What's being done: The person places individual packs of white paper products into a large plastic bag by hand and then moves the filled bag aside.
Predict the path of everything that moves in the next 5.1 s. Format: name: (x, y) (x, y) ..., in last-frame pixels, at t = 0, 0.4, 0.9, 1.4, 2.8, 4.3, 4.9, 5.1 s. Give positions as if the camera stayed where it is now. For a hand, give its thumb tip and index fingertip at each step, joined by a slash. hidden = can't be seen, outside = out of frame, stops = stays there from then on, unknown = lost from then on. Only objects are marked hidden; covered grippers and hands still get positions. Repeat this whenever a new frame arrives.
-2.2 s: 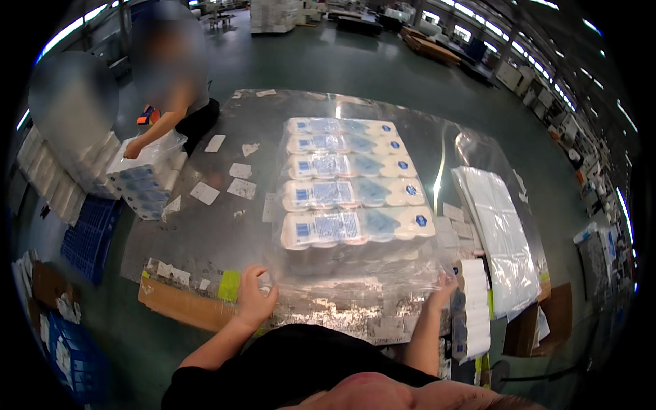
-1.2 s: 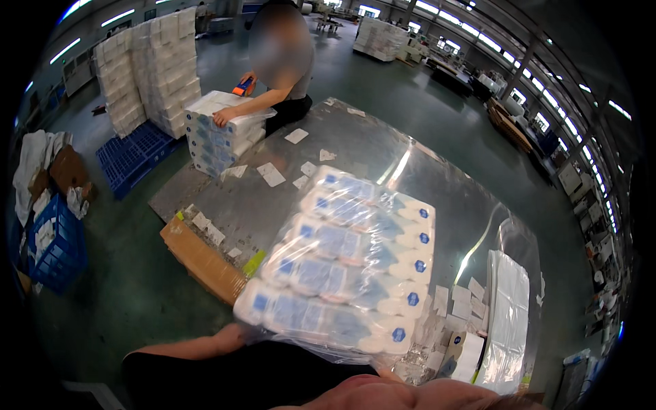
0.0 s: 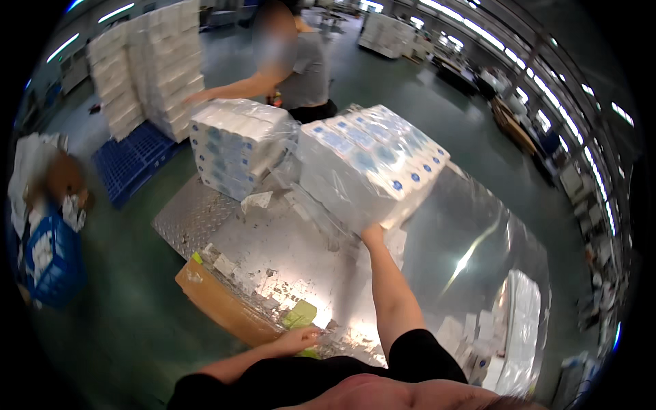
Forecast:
large clear plastic bag: hidden hidden hidden (521, 343) (449, 339) (443, 342) (429, 341) (424, 341)
pack of white paper rolls: (487, 371) (487, 371) (488, 393) (499, 331) stops
left hand: (314, 338)/(316, 327) (280, 329)/(285, 325) (368, 368)/(370, 365) (411, 381)/(411, 377) (353, 360)/(352, 355) (378, 348)/(372, 348) (315, 298)/(321, 309) (284, 299)/(281, 302)
right hand: (363, 231)/(363, 231) (383, 299)/(379, 297) (489, 384)/(487, 382) (489, 391)/(497, 392) (417, 379)/(415, 378) (448, 361)/(449, 358) (490, 351)/(486, 351) (499, 347)/(492, 346)

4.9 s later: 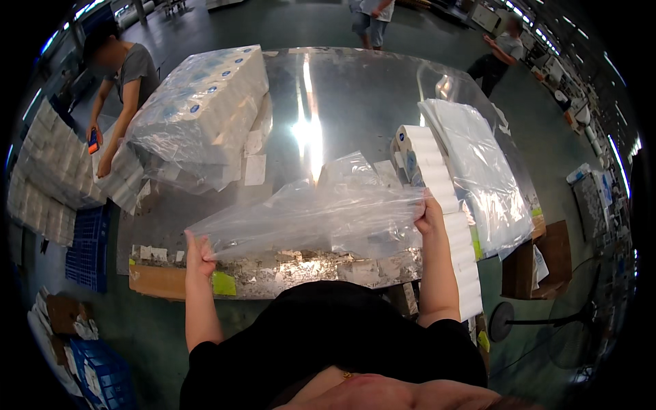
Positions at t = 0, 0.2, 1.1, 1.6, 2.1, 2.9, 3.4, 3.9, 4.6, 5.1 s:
large clear plastic bag: (318, 213) (311, 215) (320, 213) (315, 203) (304, 139) (326, 182) (296, 170) (289, 178) (291, 171) (295, 184)
pack of white paper rolls: (463, 264) (463, 264) (463, 264) (463, 264) (463, 264) (450, 252) (385, 239) (362, 262) (376, 283) (352, 213)
left hand: (189, 230)/(204, 237) (187, 248)/(192, 253) (238, 186)/(243, 184) (212, 203)/(213, 201) (208, 211)/(209, 209) (276, 259)/(280, 249) (281, 239)/(284, 232) (270, 242)/(277, 227) (263, 191)/(273, 195) (259, 264)/(277, 254)
right hand: (424, 193)/(419, 193) (414, 181)/(405, 184) (344, 236)/(342, 220) (422, 188)/(422, 187) (427, 206)/(426, 202) (452, 256)/(470, 242) (393, 250)/(414, 222) (384, 285)/(384, 283) (388, 276)/(384, 270) (343, 213)/(341, 209)

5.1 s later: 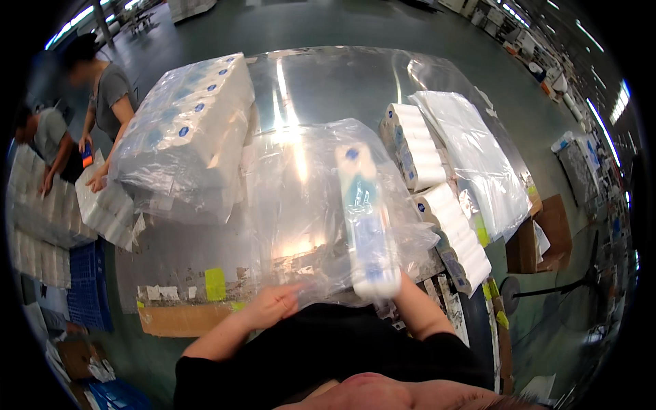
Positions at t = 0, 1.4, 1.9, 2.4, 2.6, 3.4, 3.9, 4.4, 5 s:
large clear plastic bag: (318, 205) (317, 179) (322, 169) (320, 178) (320, 179) (309, 189) (309, 179) (311, 172) (316, 170)
pack of white paper rolls: (412, 146) (412, 146) (412, 146) (412, 146) (412, 146) (414, 142) (429, 185) (421, 234) (391, 291)
pack of white paper rolls: (366, 220) (315, 114) stops
pack of white paper rolls: (453, 238) (400, 281) (407, 296) (364, 210) (321, 136) stops
left hand: (294, 295)/(310, 281) (295, 254)/(301, 247) (310, 244)/(315, 229) (316, 262)/(328, 250) (324, 262)/(333, 252) (320, 247)/(324, 242) (302, 231)/(309, 228) (314, 231)/(323, 227) (316, 233)/(326, 227)
right hand: (357, 222)/(352, 217) (402, 299)/(403, 288) (417, 316)/(403, 309) (364, 218)/(349, 217) (330, 202)/(323, 196) (424, 185)/(423, 186) (442, 234)/(444, 239) (409, 266)/(430, 241) (431, 299)/(415, 297)

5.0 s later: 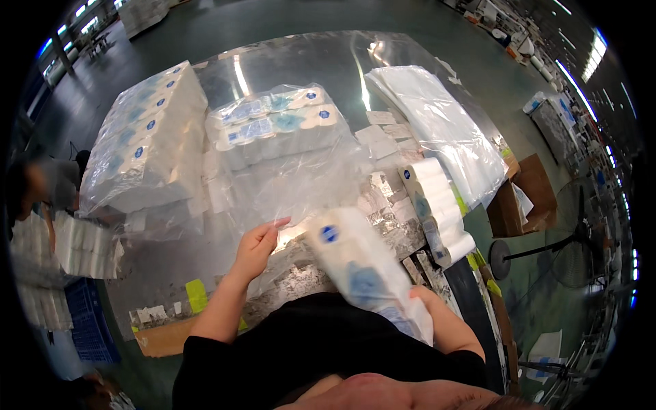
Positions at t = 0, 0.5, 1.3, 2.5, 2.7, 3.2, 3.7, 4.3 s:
large clear plastic bag: (282, 164) (294, 176) (293, 172) (264, 214) (230, 217) stops
pack of white paper rolls: (369, 277) (306, 173) (270, 165) (270, 165) (270, 165) hidden hidden hidden
pack of white paper rolls: (437, 210) (437, 210) (415, 215) (367, 230) (315, 260) (162, 344) (181, 389) (160, 397)
left hand: (275, 232)/(286, 223) (259, 253)/(271, 244) (281, 253)/(287, 241) (309, 323)/(291, 302) (304, 345)/(267, 321) (221, 390)/(190, 379) outside outside
right hand: (414, 279)/(397, 278) (324, 213)/(309, 215) (410, 242)/(413, 237) (358, 281)/(349, 273) (341, 291)/(329, 282) (227, 356)/(209, 348) (185, 395)/(187, 394) (148, 405)/(157, 407)

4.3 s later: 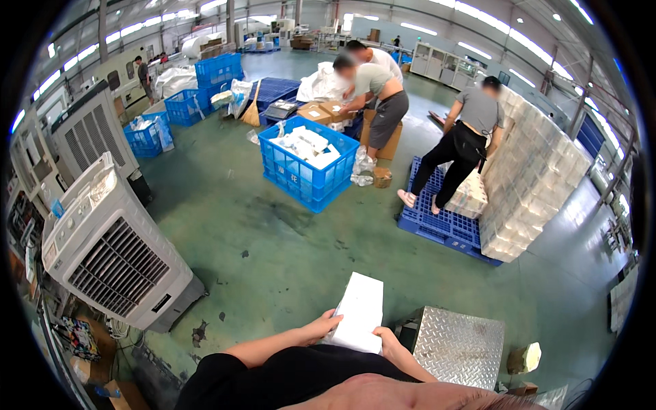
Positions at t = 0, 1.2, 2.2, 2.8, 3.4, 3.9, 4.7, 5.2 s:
pack of white paper rolls: (359, 313) (347, 210) (306, 125) hidden hidden hidden hidden hidden
left hand: (340, 318)/(334, 312) (242, 288)/(239, 290) (260, 278)/(255, 283) (287, 288)/(284, 294) (358, 344)/(361, 348) (360, 349)/(364, 350) outside outside
right hand: (371, 330)/(360, 330) (345, 186)/(340, 185) (344, 213)/(346, 217) (291, 223)/(288, 225) (313, 246)/(312, 247) (266, 287)/(266, 286) (237, 378)/(238, 382) outside

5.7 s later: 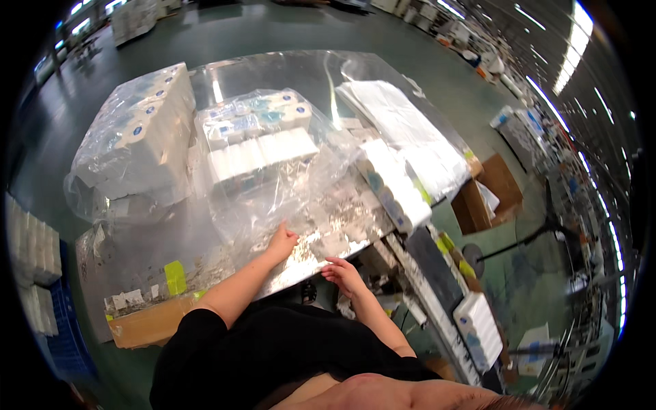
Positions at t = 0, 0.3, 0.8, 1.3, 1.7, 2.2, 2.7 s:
pack of white paper rolls: (262, 157) (262, 157) (264, 158) (266, 153) (269, 144) stops
pack of white paper rolls: (478, 330) (478, 330) (478, 330) (478, 330) (478, 330) (419, 234) (380, 227)
left hand: (294, 238)/(283, 218) (274, 200)/(255, 185) (221, 173)/(210, 175) (222, 176)/(204, 178) (248, 206)/(228, 192) (287, 263)/(288, 253) (289, 259)/(288, 251)
right hand: (331, 267)/(326, 260) (315, 217)/(308, 208) (305, 154)/(309, 143) (311, 155)/(312, 143) (311, 204)/(305, 195) (453, 247)/(456, 253) (378, 282)/(383, 276)

